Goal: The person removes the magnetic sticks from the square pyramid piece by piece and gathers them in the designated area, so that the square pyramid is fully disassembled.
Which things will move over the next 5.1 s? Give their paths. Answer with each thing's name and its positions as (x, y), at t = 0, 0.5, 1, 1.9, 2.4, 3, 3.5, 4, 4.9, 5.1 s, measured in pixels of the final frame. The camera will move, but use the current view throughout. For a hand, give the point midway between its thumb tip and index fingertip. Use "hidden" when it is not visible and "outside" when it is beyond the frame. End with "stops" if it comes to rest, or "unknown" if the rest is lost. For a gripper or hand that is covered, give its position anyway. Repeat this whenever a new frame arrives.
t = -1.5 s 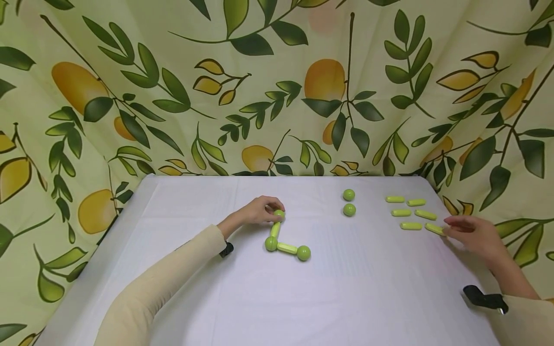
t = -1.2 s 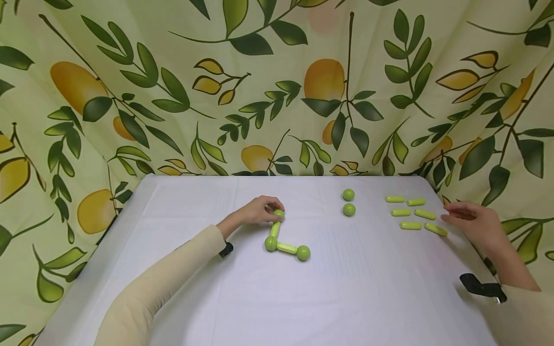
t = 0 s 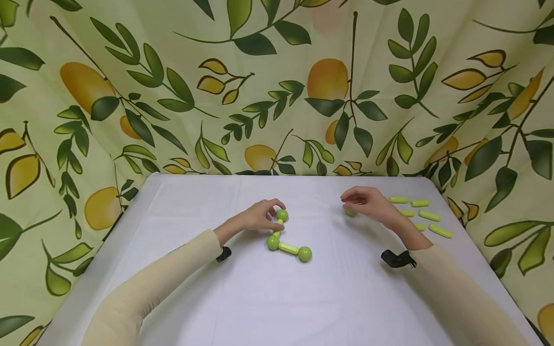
green magnetic ball: (282, 216) (285, 216) (292, 218) (295, 218) (304, 221) (344, 223) (373, 200) stops
green magnetic ball: (273, 242) (270, 241) (268, 234) hidden hidden hidden hidden (261, 218) stops
green magnetic ball: (305, 254) (300, 257) (285, 261) (265, 251) stops
lime green magnetic stick: (288, 248) (285, 250) (276, 246) (265, 236) (261, 236) stops
left hand: (287, 221) (288, 221) (291, 221) (285, 223) (282, 226) (278, 224) (276, 224) (276, 223) (268, 223) (268, 222)
right hand: (347, 204) (327, 218) (314, 220) (294, 221) (304, 225) (347, 224) (376, 201) (370, 199) (377, 192) (370, 192)

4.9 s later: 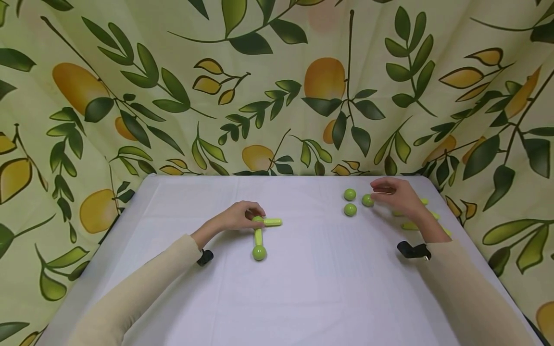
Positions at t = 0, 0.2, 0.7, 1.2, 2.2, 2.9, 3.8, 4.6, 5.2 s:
green magnetic ball: (258, 222) (258, 222) (262, 222) (268, 222) (273, 221) (268, 221) stops
lime green magnetic stick: (273, 222) (273, 222) (276, 223) (283, 223) (287, 224) (295, 223) (368, 230) (414, 239) (416, 239)
lime green magnetic stick: (259, 236) (259, 236) (261, 236) (267, 236) (272, 236) (264, 236) stops
left hand: (266, 223) (265, 223) (269, 223) (275, 223) (280, 224) (276, 224) stops
right hand: (375, 192) (368, 192) (335, 203) (305, 219) (292, 227) (300, 226) (375, 235) (424, 242) (430, 240)

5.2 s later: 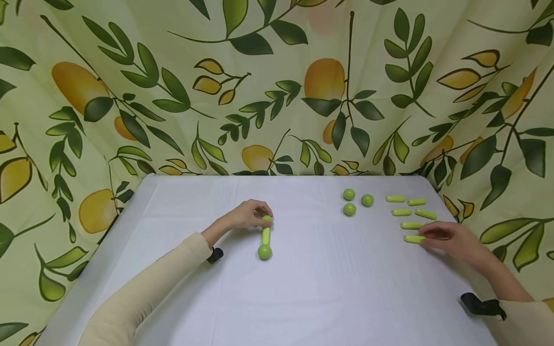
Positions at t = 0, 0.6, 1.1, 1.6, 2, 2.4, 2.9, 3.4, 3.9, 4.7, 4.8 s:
green magnetic ball: (267, 220) (267, 220) (268, 222) (273, 221) (279, 221) (284, 220) (288, 222) (295, 224) (295, 227) (322, 228) (329, 227)
green magnetic ball: (265, 252) (267, 252) (268, 252) (262, 248) (256, 241) (259, 236) (261, 237) hidden hidden hidden hidden
lime green magnetic stick: (266, 235) (267, 235) (268, 238) (268, 234) (269, 230) (272, 227) (275, 227) (282, 225) (282, 227) (275, 226) (274, 225)
left hand: (273, 223) (274, 223) (274, 222) (276, 225) (279, 224) (279, 225) (281, 230) (287, 229) (283, 231) (275, 230) (275, 230)
right hand: (428, 239) (417, 229) (387, 223) (363, 221) (341, 220) (330, 219) (317, 221) (297, 228) (296, 230) (324, 232) (332, 230)

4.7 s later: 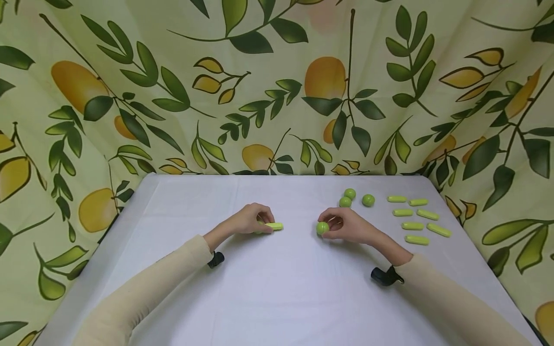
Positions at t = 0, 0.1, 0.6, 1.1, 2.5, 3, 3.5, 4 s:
green magnetic ball: (322, 228) (330, 227) (352, 220) stops
right hand: (325, 232) (332, 230) (355, 223) (358, 222) (334, 212) (314, 219) (303, 221) (290, 225)

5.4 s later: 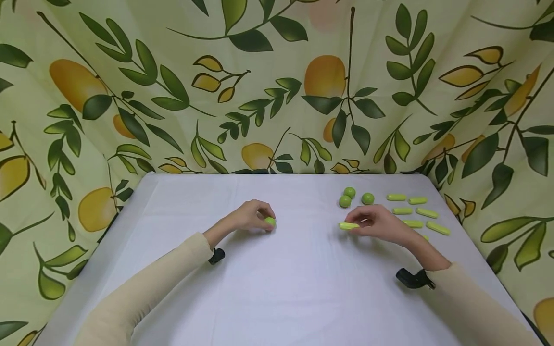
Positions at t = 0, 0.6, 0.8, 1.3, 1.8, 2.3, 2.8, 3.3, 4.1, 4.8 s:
green magnetic ball: (269, 223) (270, 223) (270, 223) (270, 223) (270, 223) (270, 223) (270, 223) (270, 223) (272, 222) (309, 207)
lime green magnetic stick: (349, 226) (426, 233) (436, 235) (442, 243) (442, 242) (440, 243) (440, 244) (438, 243) (446, 243) (445, 243)
left hand: (276, 227) (276, 226) (276, 226) (276, 226) (276, 227) (276, 226) (276, 226) (276, 226) (277, 224) (315, 209)
right hand: (352, 229) (431, 236) (443, 239) (450, 245) (449, 245) (442, 244) (439, 245) (435, 245) (447, 245) (447, 246)

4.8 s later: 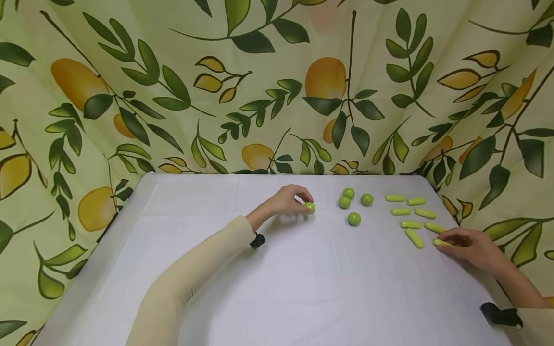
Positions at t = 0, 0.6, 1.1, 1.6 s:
green magnetic ball: (309, 208) (334, 207) stops
left hand: (315, 209) (339, 208) (340, 210) unknown

